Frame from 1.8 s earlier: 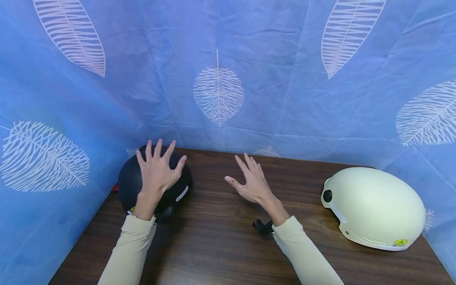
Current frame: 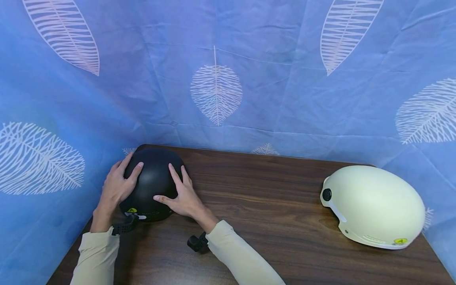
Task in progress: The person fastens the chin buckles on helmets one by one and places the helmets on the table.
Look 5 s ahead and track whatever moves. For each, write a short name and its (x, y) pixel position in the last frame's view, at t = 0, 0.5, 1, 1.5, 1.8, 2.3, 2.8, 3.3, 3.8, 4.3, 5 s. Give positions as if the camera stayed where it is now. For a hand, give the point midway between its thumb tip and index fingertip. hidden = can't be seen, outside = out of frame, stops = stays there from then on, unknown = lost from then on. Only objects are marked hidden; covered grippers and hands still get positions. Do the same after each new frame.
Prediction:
black helmet: (152, 185) (155, 182) (159, 180) (164, 176) (167, 174) (172, 174) (178, 172) (184, 172) (191, 172) (199, 173) (209, 175)
left hand: (141, 157) (146, 154) (159, 152) (162, 149) (168, 148) (173, 148) (183, 149) (186, 148) (197, 147) (211, 155) (187, 146)

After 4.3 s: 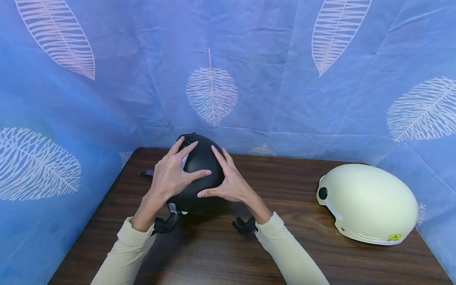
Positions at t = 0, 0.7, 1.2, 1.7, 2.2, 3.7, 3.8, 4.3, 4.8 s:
black helmet: (196, 174) (206, 177) (212, 179) (219, 179) (223, 179) (229, 181) stops
left hand: (207, 157) (184, 148) (183, 173) (193, 174) (199, 172) (206, 165) stops
right hand: (213, 167) (227, 174) (235, 176) (250, 181) (256, 183) (269, 172) (269, 171) (246, 176) (249, 188)

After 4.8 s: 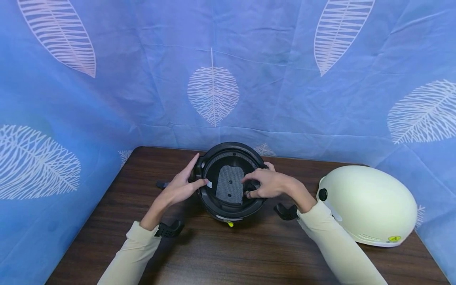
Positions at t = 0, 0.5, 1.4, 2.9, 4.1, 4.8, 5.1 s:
left hand: (208, 165) (198, 163) (180, 162) (192, 141) (216, 152) (222, 156) (226, 158)
right hand: (250, 188) (255, 188) (253, 184) (252, 169) stops

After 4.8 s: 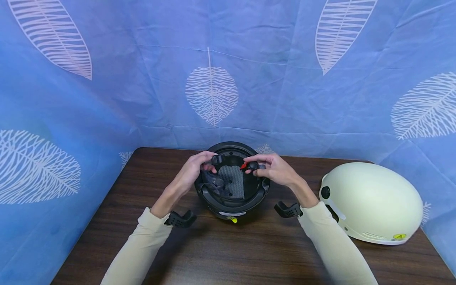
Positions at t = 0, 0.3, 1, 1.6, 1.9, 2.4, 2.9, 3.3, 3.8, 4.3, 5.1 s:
left hand: (221, 156) (225, 158) (225, 158) (227, 162) (229, 163) stops
right hand: (254, 166) (251, 168) (246, 166) (248, 166) (249, 165) (249, 166) (247, 167) (246, 168) stops

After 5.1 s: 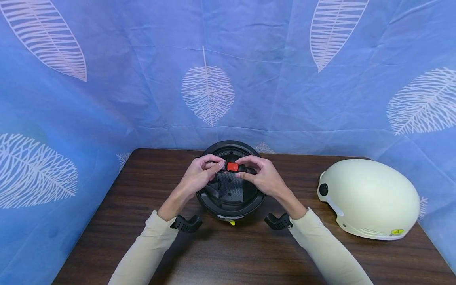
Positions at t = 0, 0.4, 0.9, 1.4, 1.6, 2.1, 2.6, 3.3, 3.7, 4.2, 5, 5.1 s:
left hand: (229, 163) (230, 164) (232, 166) (232, 166) (232, 166) (230, 166) (229, 168) (255, 195) (256, 202) (256, 202) (252, 194) (251, 192)
right hand: (241, 170) (241, 169) (242, 170) (241, 171) (241, 172) (241, 172) (240, 171) (239, 170) (239, 171) (240, 172) (267, 149) (269, 150)

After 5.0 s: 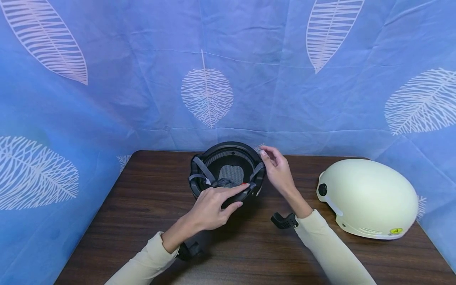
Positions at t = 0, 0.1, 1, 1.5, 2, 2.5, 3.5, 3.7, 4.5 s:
black helmet: (227, 179) (227, 178) (217, 175) (213, 174) (210, 174) (209, 173) (205, 171) stops
left hand: (251, 194) (250, 193) (229, 173) (223, 172) (228, 156) (217, 149) (191, 147) (193, 147) (209, 151)
right hand: (266, 150) (268, 151) (251, 169) (243, 168) (238, 168) (238, 164) (232, 169) stops

